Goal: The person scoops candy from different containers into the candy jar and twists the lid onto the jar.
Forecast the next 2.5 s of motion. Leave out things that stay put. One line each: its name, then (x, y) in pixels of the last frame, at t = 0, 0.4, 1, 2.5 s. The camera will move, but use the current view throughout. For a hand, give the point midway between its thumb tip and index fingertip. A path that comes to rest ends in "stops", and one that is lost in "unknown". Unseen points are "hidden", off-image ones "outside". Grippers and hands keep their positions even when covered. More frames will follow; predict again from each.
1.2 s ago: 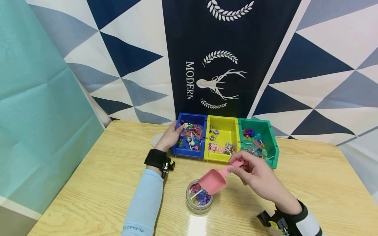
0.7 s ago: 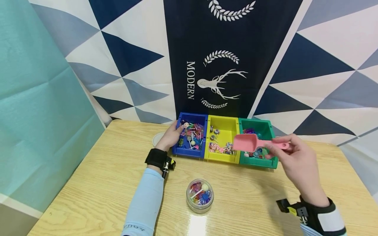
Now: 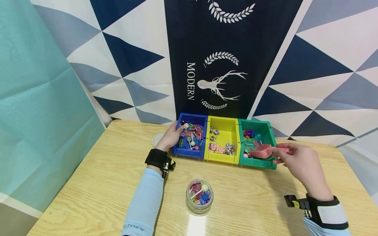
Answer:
left hand: (188, 121) (188, 122) (188, 121) (174, 145)
right hand: (281, 148) (280, 159) (265, 172) (219, 186)

